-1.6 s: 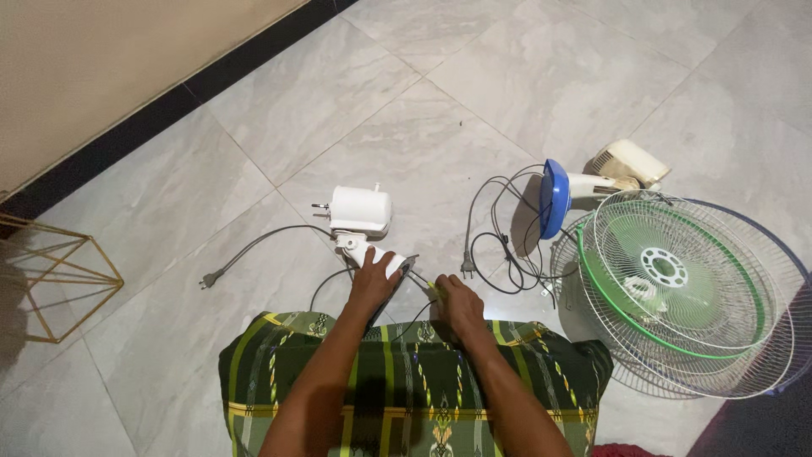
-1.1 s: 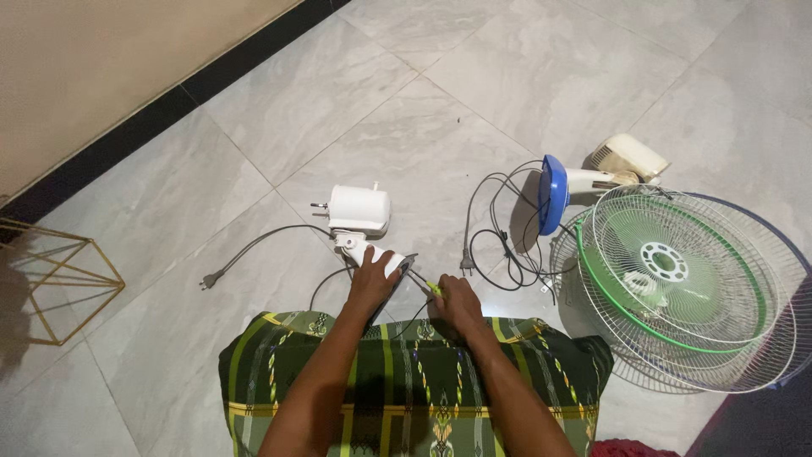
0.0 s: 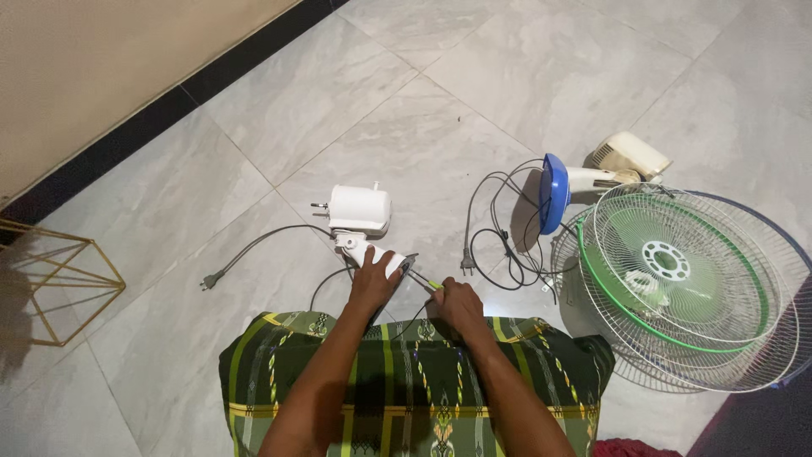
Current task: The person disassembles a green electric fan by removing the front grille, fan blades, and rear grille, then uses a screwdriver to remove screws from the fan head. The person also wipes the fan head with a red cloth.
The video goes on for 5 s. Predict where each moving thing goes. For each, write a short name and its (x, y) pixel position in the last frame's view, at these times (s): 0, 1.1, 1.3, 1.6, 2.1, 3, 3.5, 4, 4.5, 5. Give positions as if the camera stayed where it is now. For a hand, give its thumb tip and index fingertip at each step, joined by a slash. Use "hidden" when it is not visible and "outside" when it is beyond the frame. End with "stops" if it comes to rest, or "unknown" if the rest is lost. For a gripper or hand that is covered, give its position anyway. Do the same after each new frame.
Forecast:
yellow-green screwdriver: (433, 284) (435, 288) (435, 288) (434, 286) (435, 288) (477, 268) (484, 266) (481, 268) (466, 271) (438, 289)
left hand: (399, 272)/(391, 251) (407, 280)/(408, 273) (411, 277)/(411, 273) (406, 279)/(411, 277) (409, 278)/(413, 275) (450, 298)/(455, 296) (455, 327)/(464, 327) (460, 322)/(465, 321) (431, 297)/(440, 294) (404, 268)/(401, 252)
right hand: (437, 292)/(445, 288) (438, 300)/(446, 289) (437, 298)/(443, 284) (439, 297)/(446, 289) (439, 298)/(444, 286) (465, 274)/(470, 277) (473, 272)/(477, 277) (471, 274)/(475, 278) (461, 280)/(464, 278) (440, 298)/(439, 290)

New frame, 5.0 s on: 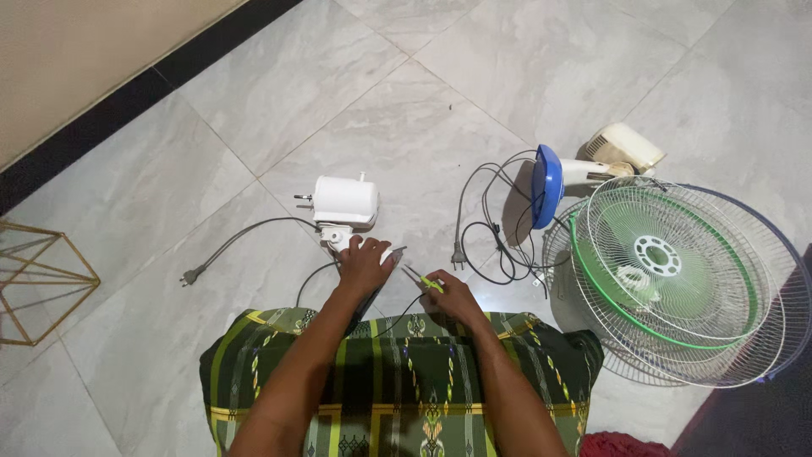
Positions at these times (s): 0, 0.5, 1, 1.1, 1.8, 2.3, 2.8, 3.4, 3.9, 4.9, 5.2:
right hand: (429, 290)/(428, 283) (421, 292)/(419, 283) (425, 287)/(418, 288) (425, 286)/(418, 288) (421, 284)/(412, 290) (419, 291)/(416, 283) (416, 292)/(419, 277) (417, 295)/(423, 284) stops

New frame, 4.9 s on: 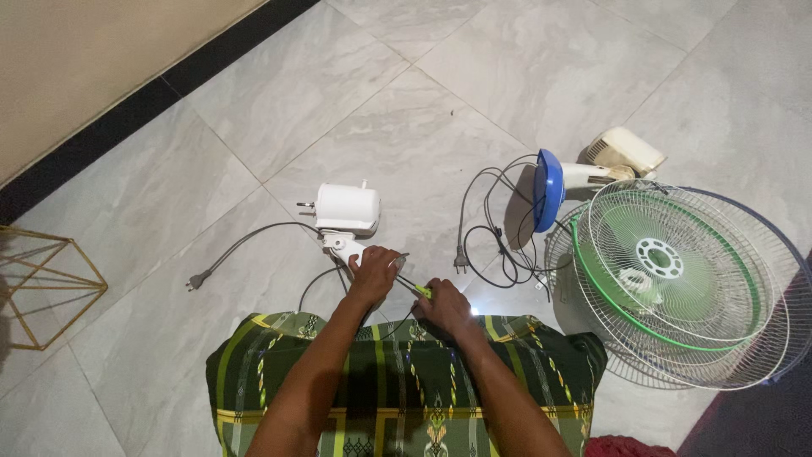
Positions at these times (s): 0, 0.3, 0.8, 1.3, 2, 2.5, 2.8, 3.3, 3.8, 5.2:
yellow-green screwdriver: (420, 289) (421, 288) (421, 287) (421, 288) (419, 290) (421, 289) (421, 289) (421, 288) (423, 291) (448, 274)
left hand: (394, 267)/(398, 258) (392, 268)/(398, 258) (390, 269)/(398, 257) (391, 269)/(399, 258) (392, 270)/(399, 258) (391, 273)/(403, 258) (392, 275)/(402, 266) (393, 274)/(401, 266) (391, 286)/(393, 281) (393, 287)/(397, 272)
right hand: (420, 299)/(431, 289) (421, 296)/(431, 289) (423, 297)/(432, 290) (422, 300)/(428, 284) (422, 294)/(430, 290) (424, 298)/(431, 285) (425, 297)/(431, 286) (423, 298)/(431, 291) (426, 299)/(429, 286) (440, 282)/(452, 276)

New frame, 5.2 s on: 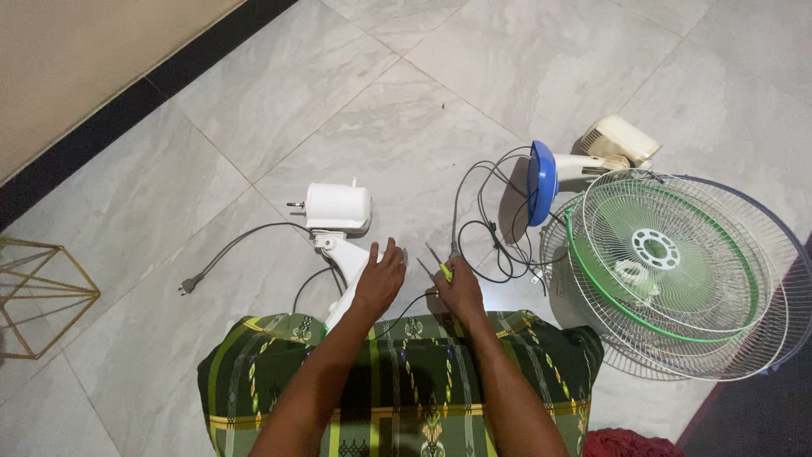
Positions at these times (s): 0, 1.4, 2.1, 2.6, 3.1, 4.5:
yellow-green screwdriver: (443, 268) (490, 253) (481, 254) (482, 255) (477, 254) (476, 270)
white U-shaped plastic bracket: hidden (407, 277) (408, 270) (407, 272) (407, 271) (439, 273)
left hand: (389, 282)/(392, 267) (453, 311)/(458, 314) (409, 299)/(411, 285) (411, 292)/(410, 282) (419, 293)/(407, 281) (427, 297)/(434, 279)
right hand: (436, 276)/(448, 270) (466, 259)/(464, 252) (462, 262)/(462, 254) (463, 262)/(464, 254) (460, 264)/(463, 259) (467, 290)/(476, 274)

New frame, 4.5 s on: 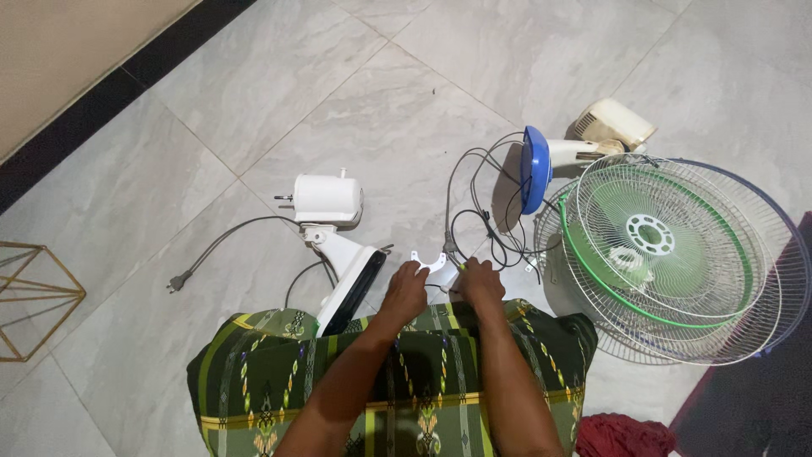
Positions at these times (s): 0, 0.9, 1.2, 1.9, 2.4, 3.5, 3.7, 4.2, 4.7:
left hand: (419, 289)/(426, 271) (428, 296)/(434, 288) (438, 316)/(439, 307) (436, 312)/(437, 305) (440, 308)/(447, 301) (432, 270)/(432, 271) (431, 270)/(436, 268) (434, 269)/(435, 264) (422, 266)/(422, 252)
right hand: (459, 282)/(468, 265) (468, 273)/(476, 257) (447, 310)/(453, 305) (447, 311)/(448, 304) (448, 286)/(453, 286) (450, 273)/(453, 269) (449, 271)/(451, 267) (449, 269)/(452, 264) (444, 270)/(447, 256)

